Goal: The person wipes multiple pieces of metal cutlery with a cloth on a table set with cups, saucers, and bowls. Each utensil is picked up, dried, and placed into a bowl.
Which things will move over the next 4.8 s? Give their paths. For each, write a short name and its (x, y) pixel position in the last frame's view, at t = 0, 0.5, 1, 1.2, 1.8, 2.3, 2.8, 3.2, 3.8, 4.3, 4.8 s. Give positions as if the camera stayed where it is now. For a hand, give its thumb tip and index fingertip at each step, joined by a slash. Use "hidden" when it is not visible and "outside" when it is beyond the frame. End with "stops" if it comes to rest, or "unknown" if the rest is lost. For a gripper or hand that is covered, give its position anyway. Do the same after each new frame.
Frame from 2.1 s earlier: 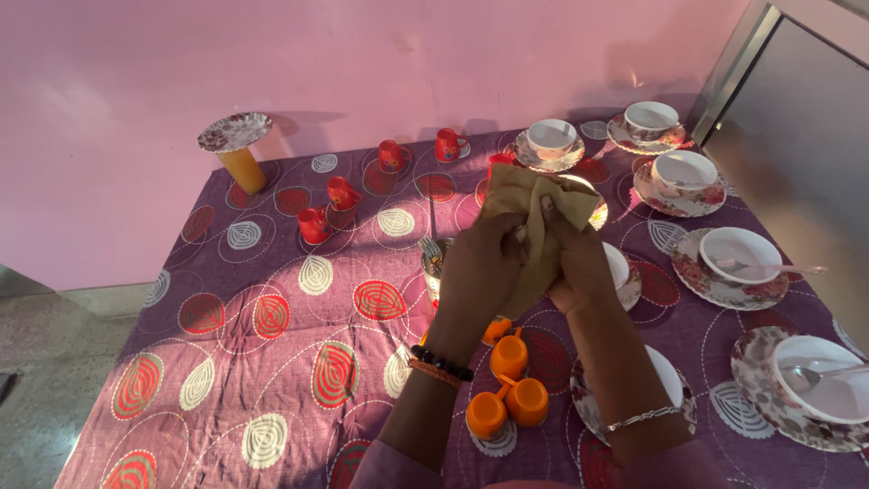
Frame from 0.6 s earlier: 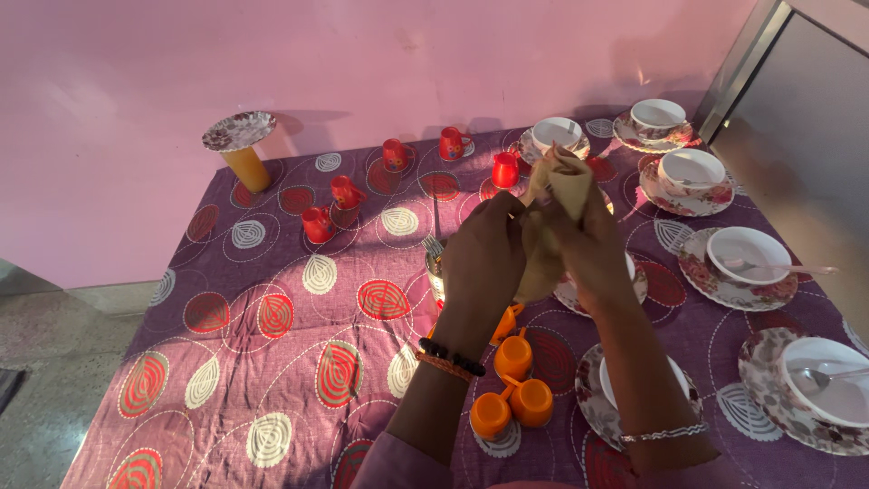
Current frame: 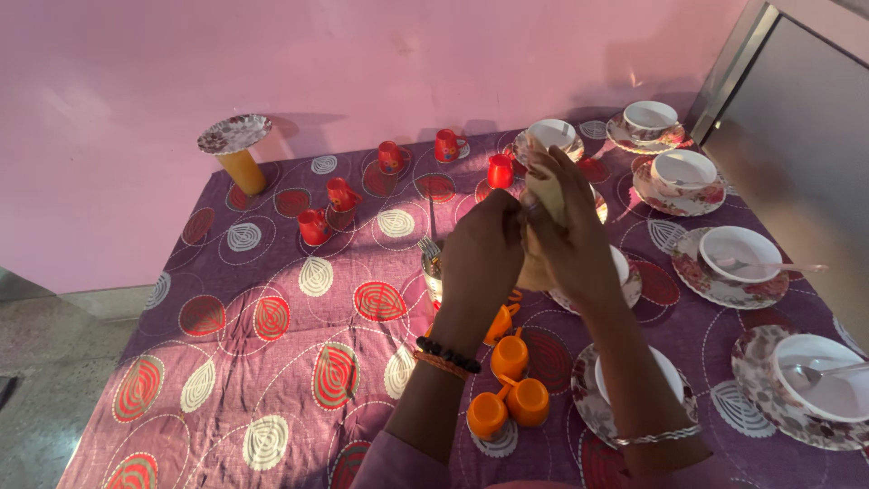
olive cloth: (542, 220) (568, 237) (555, 232) (529, 217) (561, 228) (551, 189) (556, 212) (560, 221) (564, 236) (562, 211) (575, 217)
metal fork: hidden (546, 227) (528, 201) (521, 189) (535, 223) (533, 223) (531, 224) (542, 220) (539, 231) (514, 209) (541, 212)
left hand: (517, 211)/(515, 210) (534, 233)/(539, 227) (520, 230)/(523, 225) (511, 217)/(509, 217) (517, 235)/(522, 231) (527, 213)/(524, 213) (535, 221)/(531, 222) (535, 229)/(531, 227) (527, 240)/(522, 243) (501, 219)/(501, 217) (519, 228)/(519, 228)
right hand: (539, 200)/(544, 160) (579, 176)/(579, 174) (567, 186)/(561, 173) (532, 200)/(529, 157) (574, 170)/(581, 155) (551, 187)/(565, 143) (563, 181)/(575, 158) (573, 182)/(577, 164) (582, 182)/(584, 169) (577, 181)/(600, 144) (613, 167)/(609, 143)

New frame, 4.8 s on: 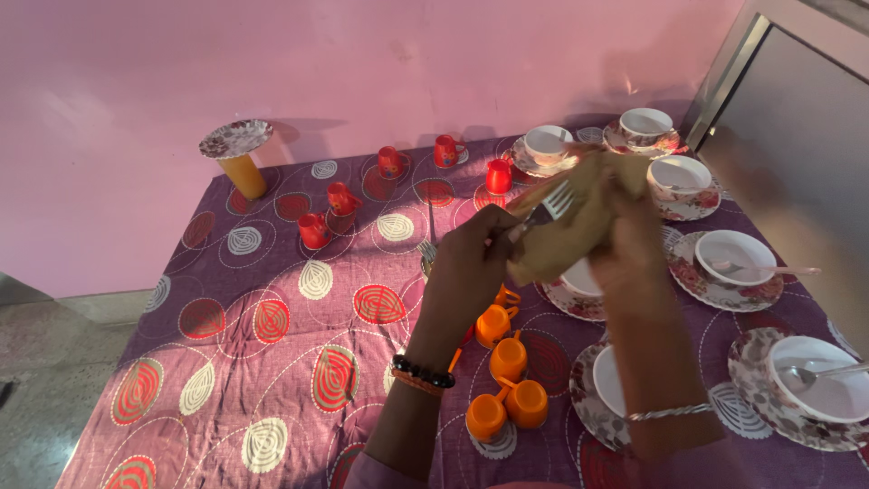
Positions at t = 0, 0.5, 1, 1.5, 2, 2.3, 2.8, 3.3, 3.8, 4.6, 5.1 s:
olive cloth: (573, 220) (549, 223) (576, 205) (565, 240) (563, 243) (568, 236) (554, 232) (554, 227) (559, 243) (544, 243) (560, 238)
metal fork: (540, 215) (531, 209) (535, 208) (546, 244) (551, 230) (523, 229) (530, 221) (525, 210) (540, 226) (534, 201) (557, 212)
left hand: (519, 229)/(518, 230) (515, 221)/(519, 212) (511, 225)/(514, 219) (538, 245)/(540, 241) (528, 245)/(532, 238) (504, 237)/(507, 232) (521, 225)/(519, 221) (514, 222)/(509, 217) (529, 232)/(522, 232) (526, 229)/(521, 229) (532, 235)/(518, 241)
right hand: (610, 171)/(606, 149) (558, 189)/(567, 163) (587, 174)/(607, 139) (562, 186)/(554, 194) (588, 171)/(573, 180) (610, 159)/(598, 163) (565, 181)/(573, 167) (587, 183)/(583, 172) (582, 185)/(591, 171) (537, 201)/(543, 187) (572, 189)/(571, 180)

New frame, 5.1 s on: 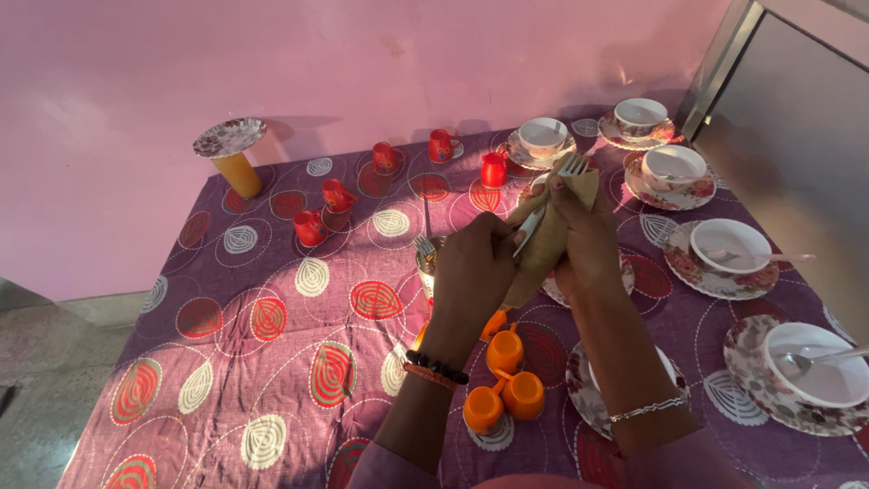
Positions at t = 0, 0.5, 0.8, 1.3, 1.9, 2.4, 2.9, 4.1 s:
olive cloth: (547, 234) (567, 228) (541, 239) (530, 295) (532, 297) (474, 225) (483, 286) (527, 248)
metal fork: (543, 208) (531, 191) (546, 204) (506, 248) (435, 213) (452, 192) (465, 200) hidden
left hand: (518, 231)/(506, 238) (497, 227)/(490, 229) (514, 232)/(507, 230) (500, 206)/(511, 191) (380, 176)/(399, 162) (441, 188)/(456, 173) (457, 189)/(471, 177) (510, 249)/(516, 244)
right hand: (556, 184)/(556, 175) (620, 184)/(603, 173) (555, 198)/(545, 189) (499, 234)/(487, 229) (487, 253)/(479, 254) (460, 210)/(461, 188) (473, 237)/(463, 225) (519, 203)/(516, 219)

